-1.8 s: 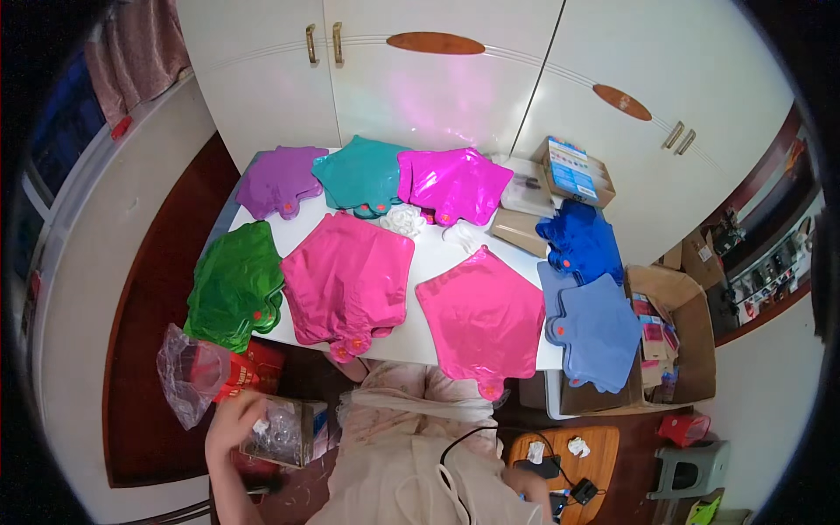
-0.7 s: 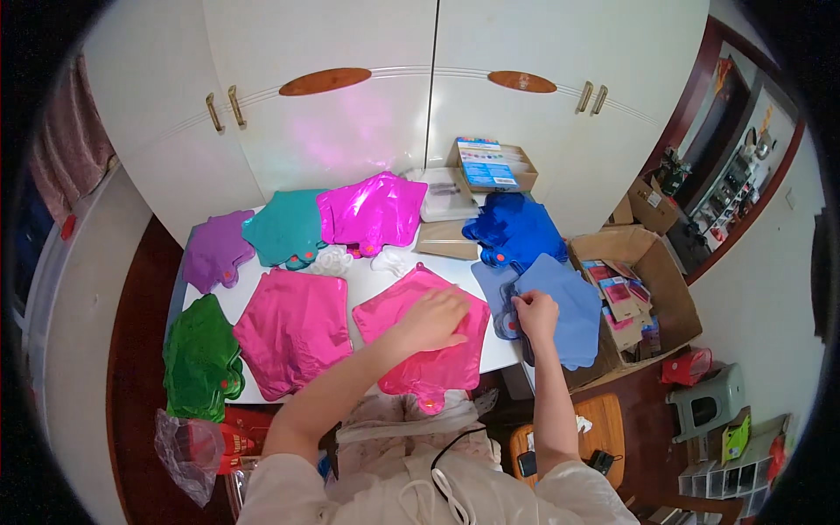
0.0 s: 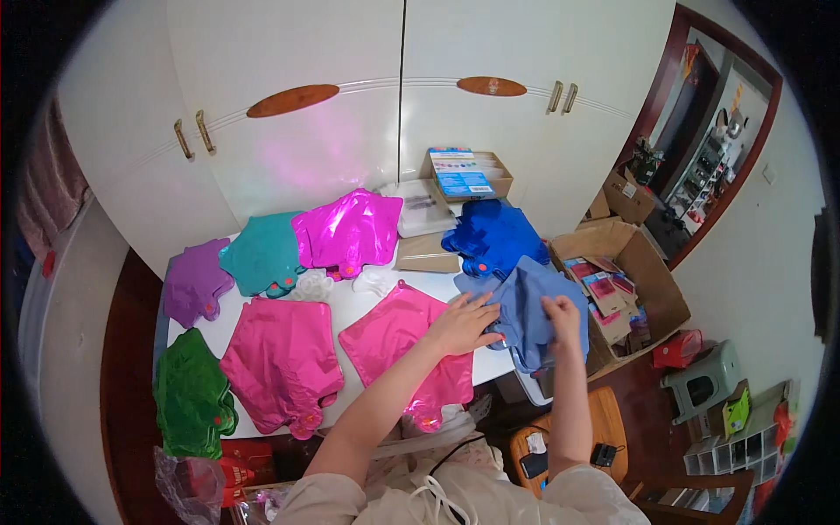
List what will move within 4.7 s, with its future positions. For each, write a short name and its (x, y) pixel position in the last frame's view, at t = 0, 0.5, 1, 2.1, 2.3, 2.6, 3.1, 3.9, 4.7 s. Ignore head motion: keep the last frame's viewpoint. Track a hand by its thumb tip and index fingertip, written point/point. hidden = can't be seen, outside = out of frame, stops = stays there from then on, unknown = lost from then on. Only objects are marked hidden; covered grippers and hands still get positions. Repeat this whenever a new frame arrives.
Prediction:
bunch of foil star balloons with light blue top: (543, 310) (625, 278) (616, 177) (507, 233) (511, 231) (516, 232) (593, 193) (376, 208) (371, 224)
left hand: (498, 339)/(495, 313) (497, 339)/(491, 312) (496, 341)/(492, 313) (455, 276)/(455, 246) (476, 271)/(469, 247) (482, 280)/(474, 259) (484, 288)/(474, 264) (318, 261)/(314, 249) (323, 269)/(313, 248)
right hand: (542, 299)/(549, 304) (669, 229)/(679, 230) (612, 171)/(605, 163) (471, 241)/(478, 241) (478, 232)/(483, 240) (542, 212)/(535, 215) (625, 167)/(622, 166) (345, 243)/(344, 240) (338, 254)/(341, 250)

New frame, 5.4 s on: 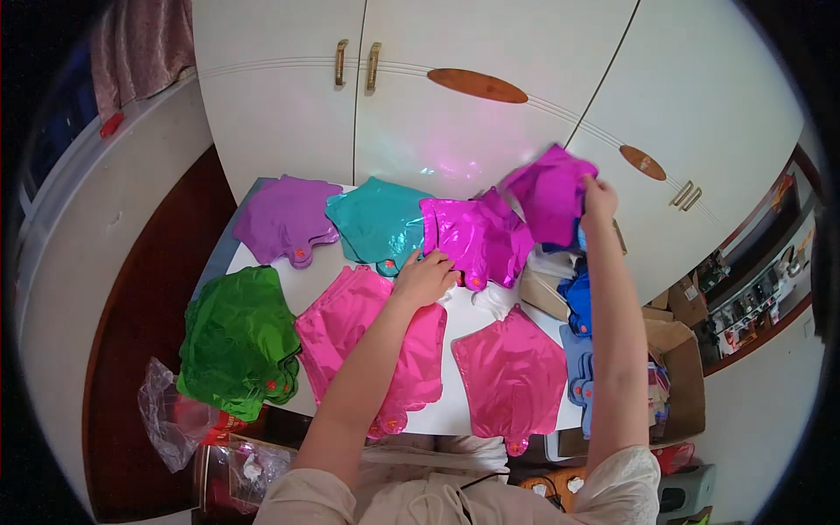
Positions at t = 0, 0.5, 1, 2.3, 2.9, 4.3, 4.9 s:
bunch of foil star balloons with light blue top: (549, 194) (440, 147) (394, 217) (393, 92) (285, 160) (280, 210) (279, 209)
left hand: (455, 275)/(450, 263) (389, 252)/(384, 245) (351, 256)/(349, 243) (379, 272)/(377, 261) (365, 268)/(357, 250) (268, 265)/(262, 253) (263, 263)/(263, 245)
right hand: (583, 173)/(582, 179) (424, 201)/(420, 195) (381, 259)/(378, 255) (373, 128)/(362, 114) (304, 153)/(283, 146) (273, 249)/(278, 243) (270, 248)/(280, 242)

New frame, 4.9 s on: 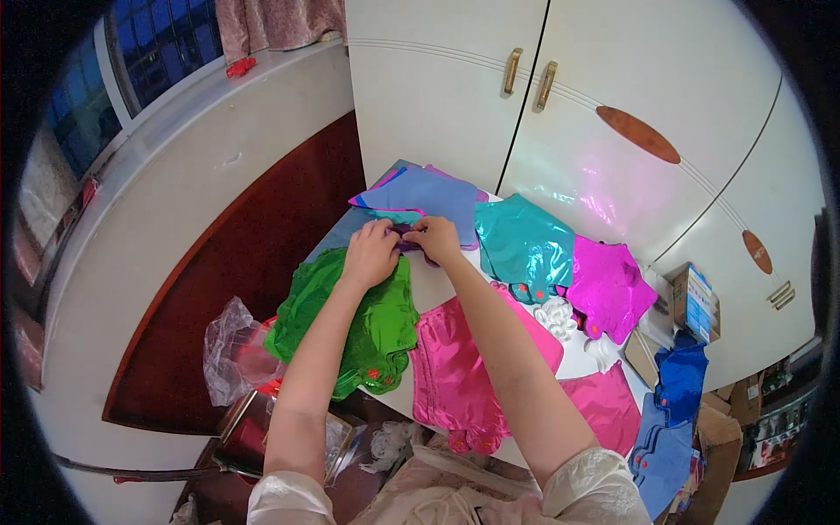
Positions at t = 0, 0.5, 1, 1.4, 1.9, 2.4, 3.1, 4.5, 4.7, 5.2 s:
bunch of foil star balloons with light blue top: (423, 199) (448, 151) (455, 96) (356, 302) (348, 302) (354, 297) (580, 253) (591, 428) (589, 430) (565, 441)
left hand: (395, 248)/(399, 231) (412, 264)/(417, 246) (387, 257)/(387, 238) (318, 305)/(317, 276) (286, 332)/(280, 316) (319, 350)/(320, 334) (342, 353)/(331, 320) (566, 446)/(573, 429) (544, 450)/(550, 429) (539, 484)/(540, 480)
right hand: (405, 235)/(416, 231) (476, 157)/(481, 160) (442, 167)/(434, 153) (352, 369)/(354, 365) (344, 357)/(348, 353) (342, 348)/(350, 342) (636, 252)/(635, 246) (631, 413)/(637, 399) (621, 401)/(633, 384) (606, 411)/(615, 397)

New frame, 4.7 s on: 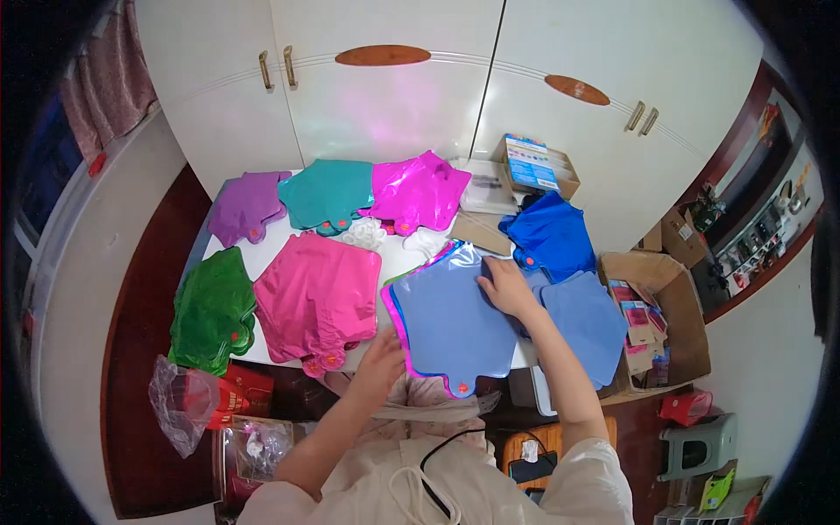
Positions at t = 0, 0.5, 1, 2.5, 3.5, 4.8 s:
bunch of foil star balloons with light blue top: (453, 316) (441, 339) (455, 343) (445, 327) (446, 326) (456, 329)
left hand: (403, 349)/(405, 330) (438, 390)/(445, 387) (444, 400)/(452, 406) (449, 376)/(455, 375) (413, 365)/(419, 359) (414, 330)/(402, 326)
right hand: (480, 279)/(486, 259) (467, 294)/(471, 279) (462, 272)/(466, 263) (450, 249)/(457, 250) (444, 327)/(442, 302) (463, 263)/(474, 244)

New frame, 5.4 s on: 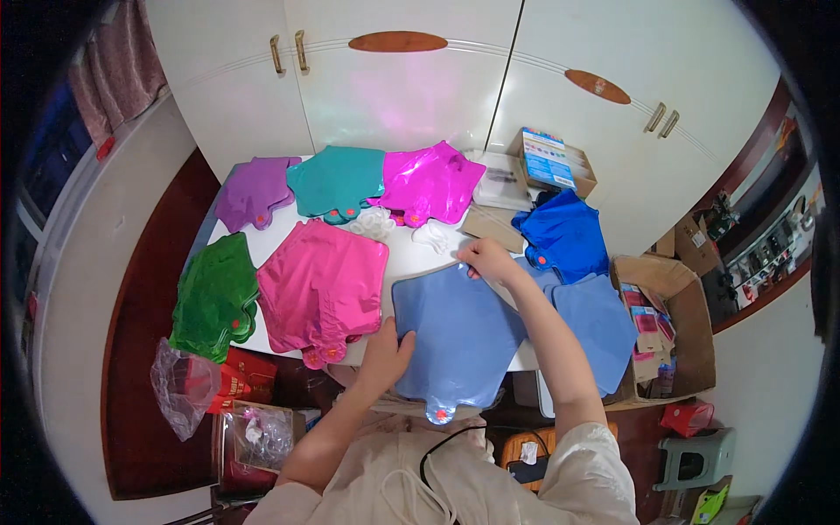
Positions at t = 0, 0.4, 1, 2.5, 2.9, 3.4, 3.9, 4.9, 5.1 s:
bunch of foil star balloons with light blue top: (455, 335) (450, 332) (452, 323) (458, 315) (456, 318) (467, 319) (458, 316) (469, 319) (469, 320)
left hand: (411, 333)/(399, 323) (428, 398)/(432, 394) (459, 377)/(471, 381) (420, 326)/(406, 308) (412, 315)/(396, 315) (439, 322)/(428, 319) (420, 341)/(406, 304) (448, 332)/(445, 321) (452, 331)/(446, 325)
right hand: (454, 253)/(466, 265) (452, 251)/(462, 262) (455, 245)/(463, 247) (440, 316)/(437, 290) (435, 323)/(435, 290) (438, 324)/(438, 289) (437, 321)/(434, 291) (459, 306)/(462, 287) (458, 301)/(459, 288)

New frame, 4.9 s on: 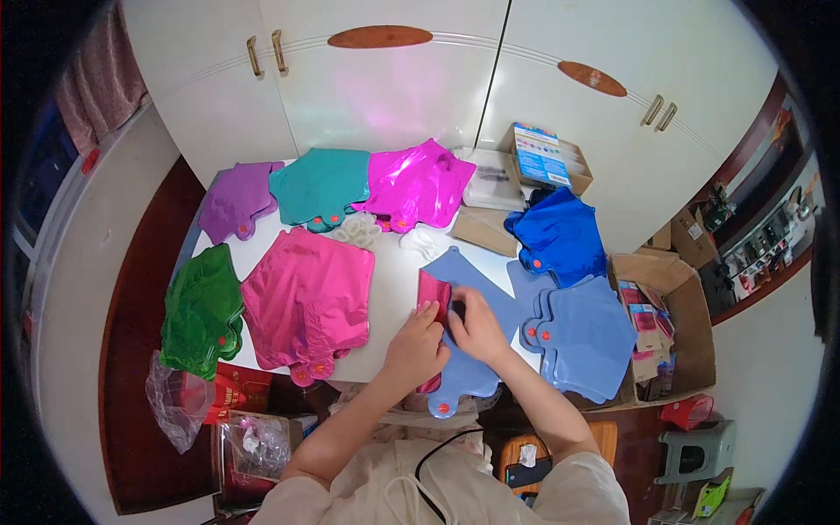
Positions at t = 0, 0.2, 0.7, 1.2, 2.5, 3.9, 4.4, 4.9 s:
pink foil star balloon: (432, 322) (434, 318) (436, 330) (435, 331) (437, 321) (441, 329) stops
left hand: (440, 342)/(436, 331) (444, 341)/(438, 336) (423, 326)/(428, 296) (429, 342)/(432, 296) (422, 313)/(422, 265) (437, 372)/(452, 300) (438, 380)/(452, 305) (445, 374)/(451, 300)
right hand: (450, 315)/(453, 295) (450, 310)/(451, 296) (454, 310)/(453, 306) (456, 310)/(454, 307) (439, 339)/(446, 298) (466, 298)/(488, 267) (481, 283)/(484, 274) (493, 286)/(502, 270)

